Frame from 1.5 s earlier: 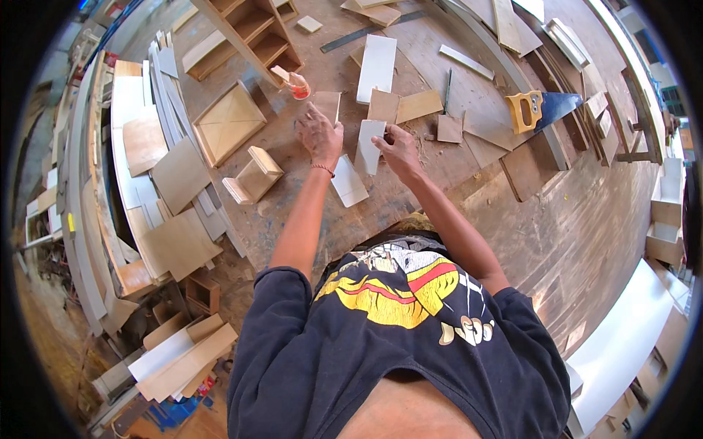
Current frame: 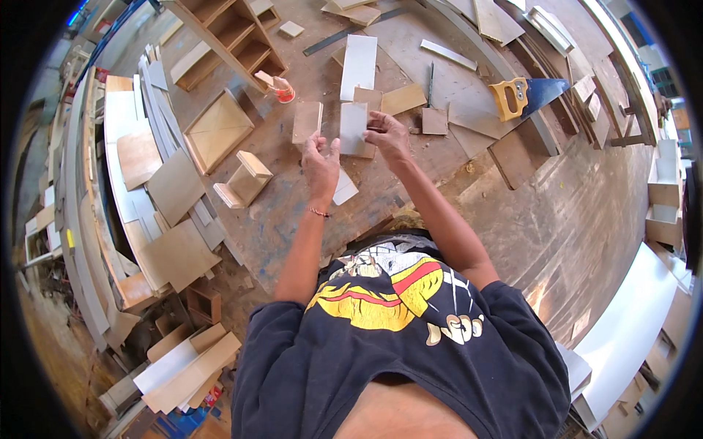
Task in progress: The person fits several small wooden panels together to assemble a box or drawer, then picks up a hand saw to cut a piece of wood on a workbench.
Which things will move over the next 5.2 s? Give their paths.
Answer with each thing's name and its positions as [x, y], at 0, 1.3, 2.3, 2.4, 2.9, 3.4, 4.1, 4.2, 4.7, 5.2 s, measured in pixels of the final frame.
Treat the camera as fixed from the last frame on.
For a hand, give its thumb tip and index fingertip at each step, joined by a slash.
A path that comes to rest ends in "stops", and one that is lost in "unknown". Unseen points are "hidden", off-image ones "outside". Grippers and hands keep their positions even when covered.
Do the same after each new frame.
hand saw with yellow handle: [526, 95] [552, 96] [607, 154] [610, 162] [607, 195] [587, 211] [578, 188] [579, 186] [582, 179] [585, 177]
small white-faced plywood panel: [353, 128] [469, 114] [520, 154] [523, 156] [532, 164] [533, 166] stops
left hand: [336, 141]/[318, 134] [459, 118]/[451, 107] [515, 151]/[514, 146] [518, 154]/[517, 148] [520, 154]/[527, 155] [523, 173]/[534, 166] [536, 166]/[539, 160] [538, 164]/[541, 158] stops
right hand: [361, 132]/[367, 113] [507, 107]/[518, 105] [588, 179]/[582, 183] [587, 185]/[581, 189] [579, 211]/[572, 213] [561, 225]/[554, 224] [551, 204]/[541, 207] [552, 203]/[541, 206] [555, 197]/[545, 201] [559, 196]/[550, 199]

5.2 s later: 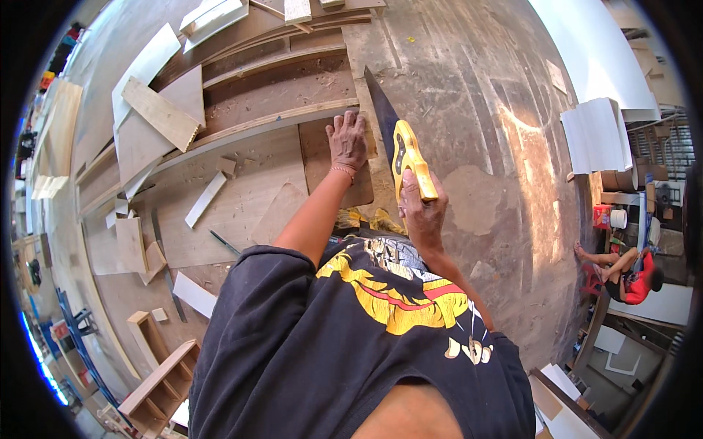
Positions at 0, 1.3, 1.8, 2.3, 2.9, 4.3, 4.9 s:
hand saw with yellow handle: [398, 137] [384, 137] [385, 141] [376, 120] [384, 159] [377, 122] [377, 119]
right hand: [405, 174]/[404, 181] [392, 177]/[395, 184] [391, 192]/[396, 197] [382, 157]/[384, 163] [394, 210]/[395, 210] [385, 150]/[389, 159] [385, 151]/[386, 157]

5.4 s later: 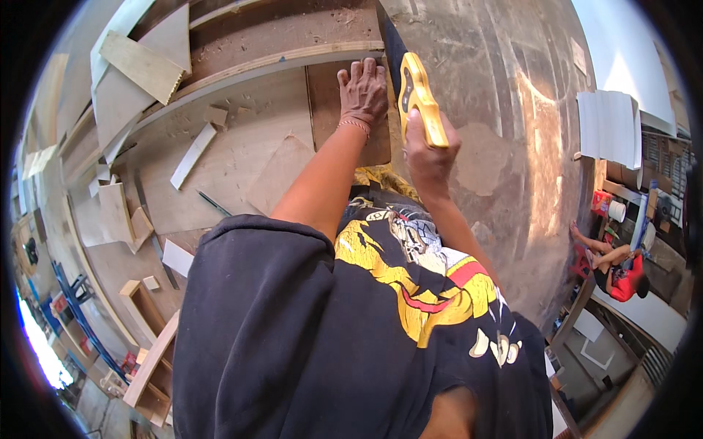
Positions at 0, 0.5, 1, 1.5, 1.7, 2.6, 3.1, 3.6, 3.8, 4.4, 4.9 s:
hand saw with yellow handle: [406, 75] [416, 91] [408, 70] [405, 69] [414, 108] [420, 128] [406, 77] [415, 96] [406, 77] [416, 93] [429, 147]
right hand: [413, 121]/[414, 128] [423, 142]/[424, 144] [409, 116]/[411, 123] [407, 114]/[410, 122] [420, 166]/[423, 169] [425, 190]/[424, 190] [409, 129]/[411, 137] [419, 154]/[420, 160] [408, 129]/[410, 138] [418, 154]/[418, 163] [434, 216]/[434, 215]

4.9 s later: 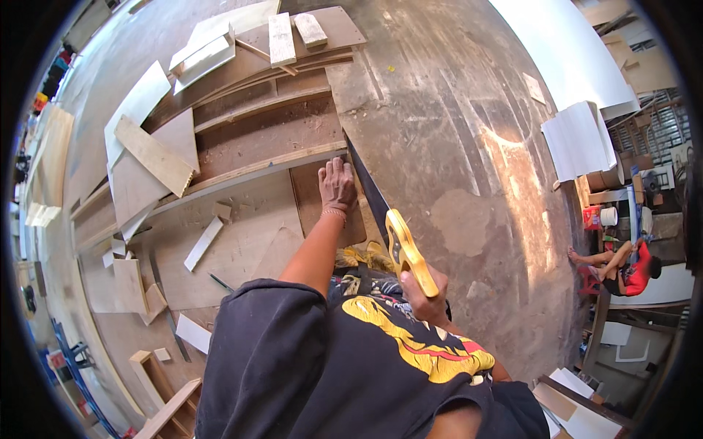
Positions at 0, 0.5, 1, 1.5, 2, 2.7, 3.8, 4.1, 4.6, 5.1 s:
hand saw with yellow handle: [390, 219] [371, 187] [369, 181] [393, 215] [376, 188] [375, 196] [394, 218] [373, 186] [396, 228] [373, 191]
right hand: [404, 273]/[404, 272] [380, 226]/[382, 232] [377, 219]/[381, 225] [408, 261]/[409, 266] [388, 221]/[391, 229] [381, 231]/[385, 239] [407, 257]/[414, 265] [380, 217]/[388, 227] [410, 270]/[413, 272] [378, 217]/[384, 223]

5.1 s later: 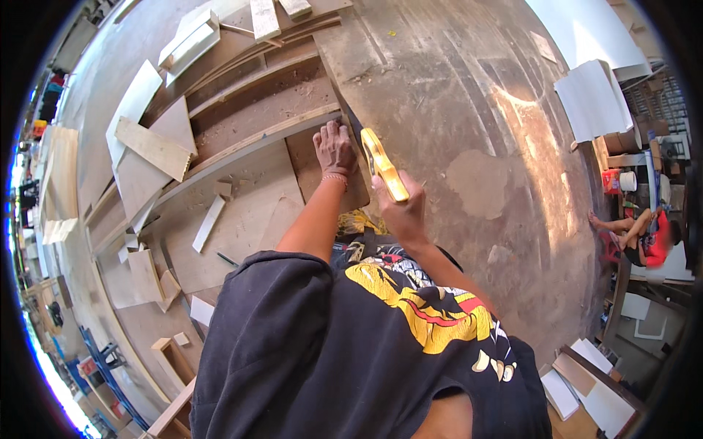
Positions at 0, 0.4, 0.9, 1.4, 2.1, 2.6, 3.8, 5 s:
hand saw with yellow handle: [370, 149] [367, 151] [378, 167] [366, 150] [373, 158] [392, 194] [373, 174] [384, 167]
small white-faced plywood panel: [356, 148] [356, 145] [356, 142] [357, 145] [359, 144] [355, 146] [349, 145] [343, 141]
left hand: [346, 135]/[345, 129] [346, 135]/[346, 134] [343, 132]/[343, 127] [346, 135]/[344, 128] [346, 134]/[344, 126] [340, 135]/[340, 127] [343, 132]/[343, 124] [314, 139]/[316, 130]
right hand: [378, 177]/[385, 183] [369, 182]/[382, 189] [387, 208]/[398, 213] [375, 174]/[384, 182] [386, 196]/[394, 202] [408, 241]/[414, 242] [391, 208]/[399, 215] [394, 186]/[396, 190]

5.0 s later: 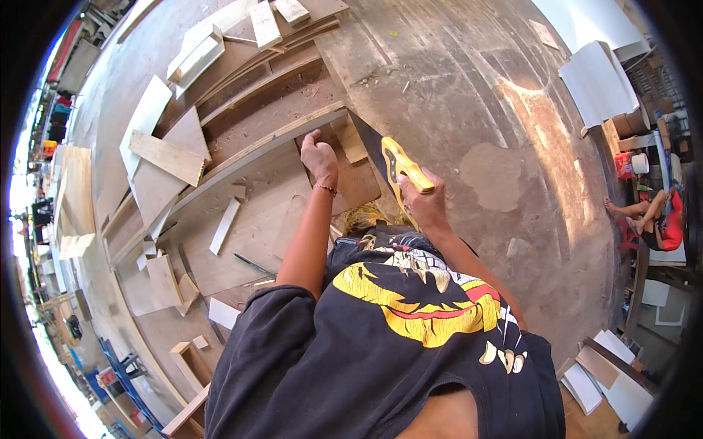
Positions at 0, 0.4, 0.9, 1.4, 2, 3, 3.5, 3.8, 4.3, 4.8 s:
hand saw with yellow handle: [389, 159] [390, 162] [402, 157] stops
small white-faced plywood panel: [349, 139] [353, 138] [356, 143] [345, 144] [338, 162] [347, 129] [361, 151] [352, 141] [351, 154] [359, 152]
left hand: [321, 140]/[322, 132] [351, 140]/[332, 136] [346, 144]/[343, 142] [337, 142]/[335, 141] [336, 169]/[305, 147] [345, 131]/[347, 120] [346, 166]/[350, 162] [329, 129]/[328, 113] [332, 133]/[329, 120] [352, 152]/[349, 136]
right hand: [400, 177]/[403, 181] [402, 187]/[405, 190] [420, 189]/[421, 193] [421, 185]/[421, 189] stops

